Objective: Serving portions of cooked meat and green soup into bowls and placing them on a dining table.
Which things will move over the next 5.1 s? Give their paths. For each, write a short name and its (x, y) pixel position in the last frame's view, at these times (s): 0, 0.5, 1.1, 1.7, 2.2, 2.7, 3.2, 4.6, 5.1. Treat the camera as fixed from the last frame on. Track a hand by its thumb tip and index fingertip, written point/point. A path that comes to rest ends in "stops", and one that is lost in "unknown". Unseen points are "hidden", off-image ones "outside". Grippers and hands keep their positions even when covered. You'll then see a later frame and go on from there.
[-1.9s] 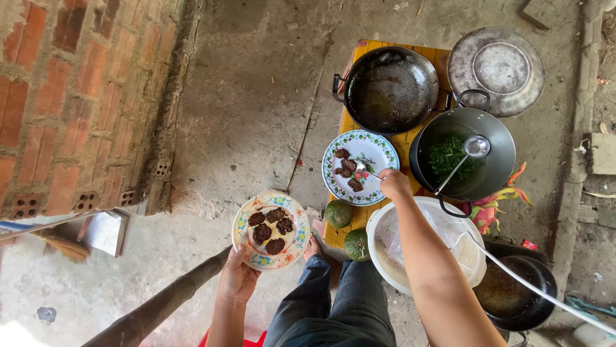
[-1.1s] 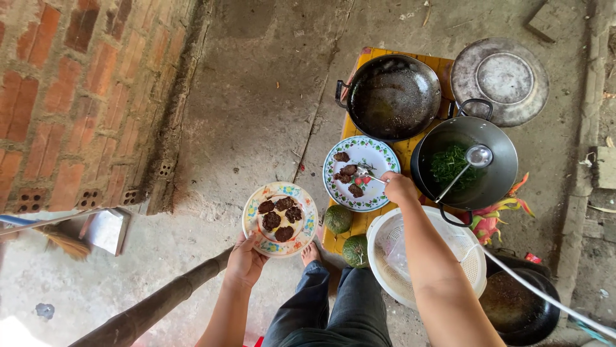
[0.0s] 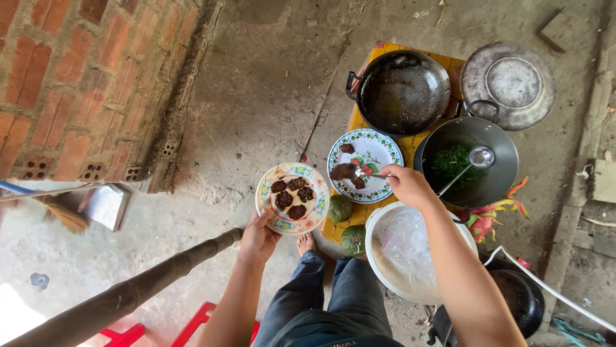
cream plate with colorful rim: (293, 199) (306, 194) (279, 199) (244, 215) (253, 212) (254, 212) (255, 214) (304, 194) (293, 198)
metal spoon: (369, 174) (345, 189) (370, 159) (370, 150) (372, 158) (366, 167) (362, 176) (320, 190) (308, 199)
piece of fried meat: (343, 172) (331, 205) (304, 208) (270, 222) (277, 219) (279, 219) (279, 221) (328, 205) (317, 211)
piece of fried meat: (346, 147) (346, 147) (346, 147) (346, 147) (342, 167) (344, 170) (343, 170) (303, 165) (288, 171)
left hand: (266, 210)/(270, 198) (271, 208)/(278, 194) (246, 214)/(252, 201) (212, 232)/(217, 220) (221, 227)/(227, 216) (223, 226)/(228, 215) (224, 228)/(229, 217) (270, 210)/(277, 195) (261, 218)/(265, 200)
right hand: (387, 179)/(382, 173) (389, 204)/(375, 194) (395, 175)/(391, 168) (386, 171)/(384, 157) (392, 172)/(386, 162) (392, 174)/(379, 166) (377, 183)/(372, 179) (354, 210)/(347, 200) (346, 223)/(337, 210)

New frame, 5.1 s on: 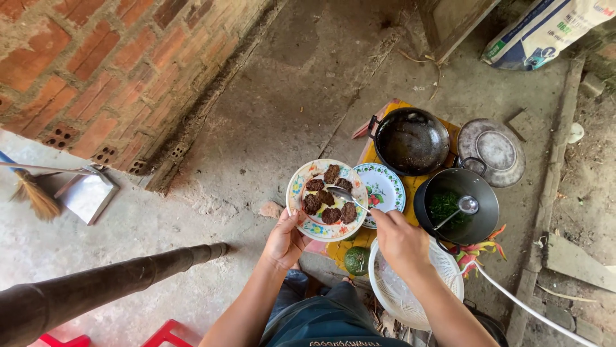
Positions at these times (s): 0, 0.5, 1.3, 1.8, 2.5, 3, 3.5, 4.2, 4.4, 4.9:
cream plate with colorful rim: (326, 200) (320, 200) (287, 213) (290, 210) (287, 211) (302, 202) (321, 206) (317, 208) (310, 206) (310, 204)
metal spoon: (348, 198) (363, 187) (394, 216) (378, 214) (372, 213) (386, 196) (356, 183) (339, 186) (334, 199) (328, 192)
piece of fried meat: (348, 213) (341, 213) (309, 224) (310, 221) (307, 223) (321, 214) (338, 224) (336, 228) (330, 222) (332, 221)
piece of fried meat: (331, 173) (323, 173) (294, 190) (297, 186) (294, 188) (308, 179) (332, 180) (326, 179) (316, 175) (317, 173)
piece of fried meat: (367, 208) (367, 208) (367, 208) (360, 206) (360, 206) (370, 186) (351, 195) (345, 195) (337, 188) (340, 187)
left hand: (296, 212)/(300, 198) (288, 212)/(294, 199) (261, 224)/(263, 214) (264, 219)/(266, 210) (262, 219)/(262, 211) (274, 209)/(279, 201) (283, 208)/(291, 198) (276, 212)/(285, 201) (270, 213)/(275, 204) (271, 214)/(277, 197)
right hand: (379, 222)/(373, 210) (390, 212)/(384, 202) (409, 225)/(407, 225) (394, 222)/(391, 219) (386, 221)/(383, 216) (402, 205)/(400, 200) (391, 196)/(383, 186) (380, 197)/(370, 188) (378, 209)/(367, 198) (371, 206)/(357, 194)

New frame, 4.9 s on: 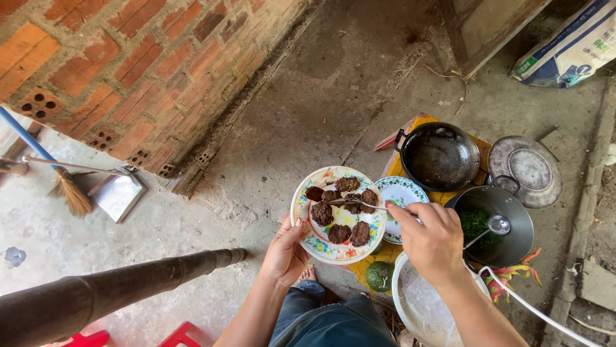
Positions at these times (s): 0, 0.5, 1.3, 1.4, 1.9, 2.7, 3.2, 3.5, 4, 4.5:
cream plate with colorful rim: (338, 215) (311, 220) (304, 231) (306, 231) (310, 229) (324, 215) (351, 203) (349, 201) (340, 206) (326, 228)
metal spoon: (359, 203) (405, 204) (390, 202) (390, 206) (396, 224) (405, 200) (384, 198) (381, 204) (420, 188) (403, 212)
piece of fried meat: (360, 233) (334, 234) (325, 245) (327, 245) (332, 242) (345, 227) (374, 215) (373, 214) (363, 222) (344, 248)
piece of fried meat: (347, 184) (318, 193) (311, 206) (313, 206) (317, 203) (329, 192) (354, 175) (354, 171) (349, 179) (340, 202)
piece of fried meat: (370, 200) (336, 205) (325, 219) (328, 219) (331, 217) (345, 202) (375, 185) (375, 184) (366, 193) (354, 221)
small piece of fried meat: (376, 210) (376, 210) (376, 210) (376, 210) (383, 225) (388, 194) (349, 202) (345, 199) (341, 205) (323, 225)
left hand: (299, 223)/(305, 206) (279, 230)/(284, 218) (277, 241)/(275, 230) (280, 240)/(279, 232) (285, 236)/(284, 228) (298, 224)/(300, 215) (318, 213)/(323, 200) (316, 213)/(319, 202) (307, 215)/(313, 204) (291, 227)/(300, 216)
right hand: (403, 220)/(390, 207) (428, 217)/(425, 213) (408, 208)/(403, 205) (409, 209)/(403, 206) (416, 224)/(405, 221) (426, 202)/(420, 197) (417, 215)/(411, 204) (414, 223)/(407, 212) (443, 217)/(441, 209) (417, 227)/(415, 224)

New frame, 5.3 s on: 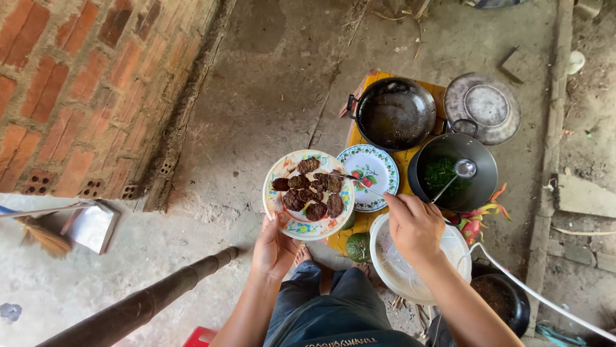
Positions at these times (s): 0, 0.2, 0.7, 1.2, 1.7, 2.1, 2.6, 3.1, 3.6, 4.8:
cream plate with colorful rim: (308, 195) (308, 195) (308, 208) (305, 213) (302, 219) (306, 223) (304, 225) (298, 221) (295, 215) (282, 204)
metal spoon: (357, 182) (365, 182) (349, 196) (304, 222) (307, 203) (300, 214) (313, 208) (336, 190) (333, 210) (325, 230)
piece of fried meat: (335, 205) (334, 209) (330, 227) (328, 234) (324, 241) (325, 249) (321, 251) (317, 247) (316, 239) (303, 221)
piece of fried meat: (308, 166) (308, 165) (313, 177) (308, 181) (307, 185) (314, 192) (314, 193) (308, 190) (296, 191) (279, 182)
piece of fried meat: (334, 182) (336, 185) (333, 208) (336, 208) (332, 217) (336, 225) (333, 228) (330, 222) (327, 216) (309, 197)
small piece of fried meat: (308, 195) (307, 194) (309, 204) (307, 211) (306, 217) (310, 225) (308, 227) (305, 224) (302, 220) hidden
left hand: (274, 215)/(279, 199) (274, 214)/(278, 195) (270, 222)/(278, 205) (266, 228)/(275, 207) (258, 230)/(270, 217) (261, 228)/(274, 216) (257, 229)/(269, 217) (252, 228)/(268, 211) (248, 225)/(262, 210) (239, 220)/(251, 205)
right hand: (394, 203)/(387, 196) (408, 203)/(401, 196) (393, 208)/(382, 200) (348, 229)/(334, 222) (352, 209)/(341, 204) (346, 216)/(335, 212) (356, 213)/(342, 209) (377, 202)/(369, 196) (376, 218)/(368, 213) (369, 236)/(363, 230)

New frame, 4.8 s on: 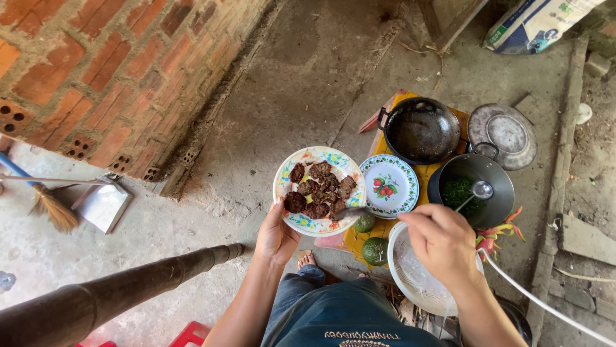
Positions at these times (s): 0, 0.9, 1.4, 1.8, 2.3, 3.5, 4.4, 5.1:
cream plate with colorful rim: (320, 191) (277, 240) (294, 239) (313, 249) (320, 315) outside outside outside
metal spoon: (369, 211) (382, 185) (382, 189) (382, 184) (397, 218) hidden hidden hidden
piece of fried meat: (338, 209) (301, 252) (318, 249) (337, 254) (346, 313) outside outside outside
piece of fried meat: (320, 170) (271, 219) (284, 219) (299, 228) (302, 291) outside outside outside
piece of fried meat: (346, 187) (300, 227) (315, 224) (331, 229) (336, 286) outside outside outside
left hand: (279, 200)/(289, 189) (245, 267)/(248, 252) (262, 268)/(263, 252) (283, 282)/(283, 262) outside/(291, 330) outside outside outside
right hand: (410, 222)/(404, 216) (392, 196)/(393, 193) (393, 200)/(399, 194) (380, 188)/(383, 179) (333, 244)/(316, 261) outside outside outside

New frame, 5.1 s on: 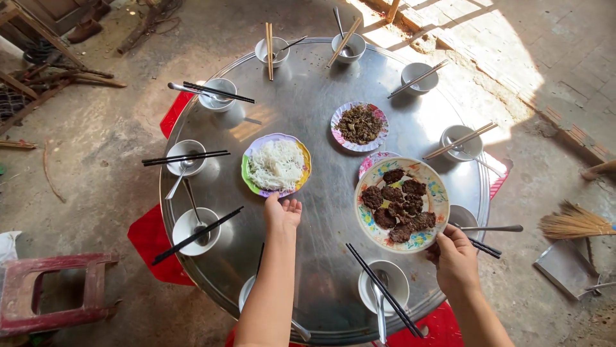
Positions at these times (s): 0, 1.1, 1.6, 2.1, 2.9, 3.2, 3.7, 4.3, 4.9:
cream plate with colorful rim: (401, 204) (377, 204) (356, 202) (312, 190) (271, 190) (270, 192) (273, 197) stops
plate of white noodles: (276, 165) (276, 125) stops
piece of fried meat: (401, 231) (378, 229) (359, 227) hidden hidden hidden hidden hidden hidden
piece of fried meat: (414, 187) (387, 190) (364, 188) hidden hidden hidden hidden hidden hidden
piece of fried meat: (424, 221) (398, 218) (378, 214) hidden hidden hidden hidden hidden hidden
left hand: (275, 191)/(284, 195) (272, 152)/(273, 149) (322, 184)/(329, 187) (280, 200)/(283, 194) (256, 205)/(259, 191) (256, 201)/(263, 194) (219, 277)/(193, 263) outside outside
right hand: (439, 231)/(433, 224) (413, 226)/(408, 222) (394, 221)/(388, 218) (407, 226)/(402, 221) (443, 252)/(439, 246) (444, 259)/(440, 252) (445, 303)/(447, 286) outside outside

